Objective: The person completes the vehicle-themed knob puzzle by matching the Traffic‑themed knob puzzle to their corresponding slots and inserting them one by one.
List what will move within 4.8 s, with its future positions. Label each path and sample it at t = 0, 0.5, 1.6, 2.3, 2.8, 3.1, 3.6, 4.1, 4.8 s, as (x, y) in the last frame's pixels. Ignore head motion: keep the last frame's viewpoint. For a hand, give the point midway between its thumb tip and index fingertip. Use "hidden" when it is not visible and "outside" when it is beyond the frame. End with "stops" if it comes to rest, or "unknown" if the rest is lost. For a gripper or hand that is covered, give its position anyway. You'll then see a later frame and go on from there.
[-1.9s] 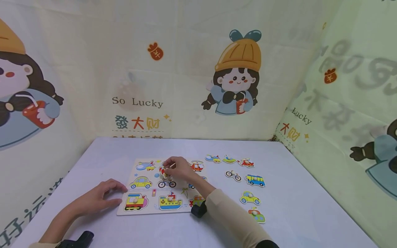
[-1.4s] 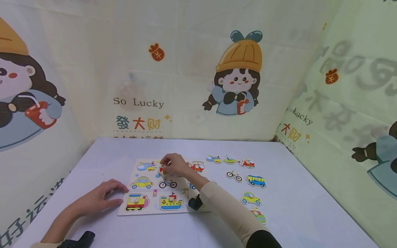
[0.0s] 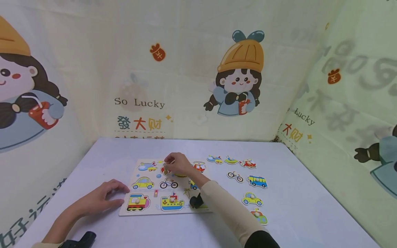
right hand: (163, 165) (171, 160) (191, 157) (206, 155) (212, 154) (213, 154) (212, 156) stops

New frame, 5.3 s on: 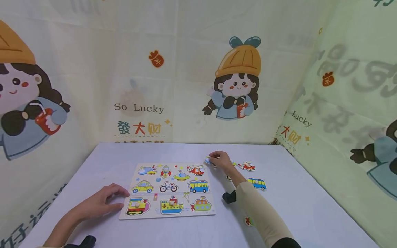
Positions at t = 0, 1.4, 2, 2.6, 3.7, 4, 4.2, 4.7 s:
blue airplane puzzle piece: (210, 163) (180, 169) (172, 168) (164, 169) (147, 174) stops
right hand: (209, 159) (177, 164) (169, 164) (161, 165) (147, 170) (146, 170) (145, 170) (143, 171)

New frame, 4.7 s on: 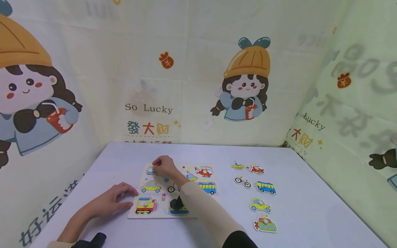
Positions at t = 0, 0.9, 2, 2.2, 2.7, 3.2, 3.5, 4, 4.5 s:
right hand: (151, 169) (152, 167) (156, 164) (157, 164) (161, 165) (163, 169) (168, 170) (176, 167) (190, 164)

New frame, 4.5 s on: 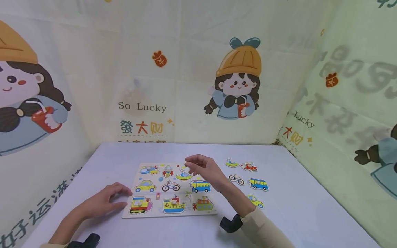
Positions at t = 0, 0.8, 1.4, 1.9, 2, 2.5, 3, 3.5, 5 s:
right hand: (185, 164) (208, 160) (218, 164) (224, 167) (225, 167) (233, 168) (236, 173) (237, 175) (234, 178)

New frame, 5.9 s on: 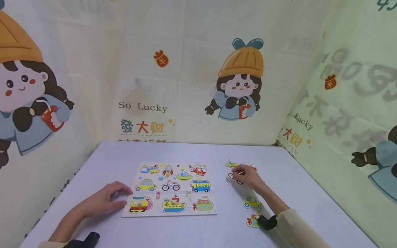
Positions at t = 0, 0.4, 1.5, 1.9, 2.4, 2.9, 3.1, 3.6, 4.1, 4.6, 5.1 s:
bicycle puzzle piece: (236, 178) (233, 178) (216, 186) (208, 189) (199, 189) (189, 189) (187, 190) (180, 191) (176, 190) (174, 188) (171, 186)
right hand: (234, 177) (230, 177) (213, 183) (204, 187) (196, 188) (185, 187) (183, 188) (175, 190) (170, 189) (167, 187) (165, 187)

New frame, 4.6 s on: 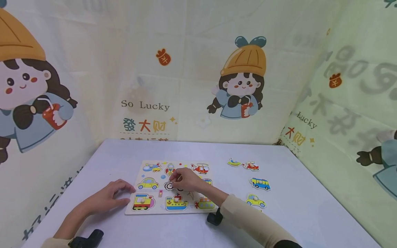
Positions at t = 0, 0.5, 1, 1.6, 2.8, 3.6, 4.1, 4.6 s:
right hand: (169, 186) (167, 185) (167, 186) (167, 186) (180, 185) (192, 183) (205, 175) (214, 170)

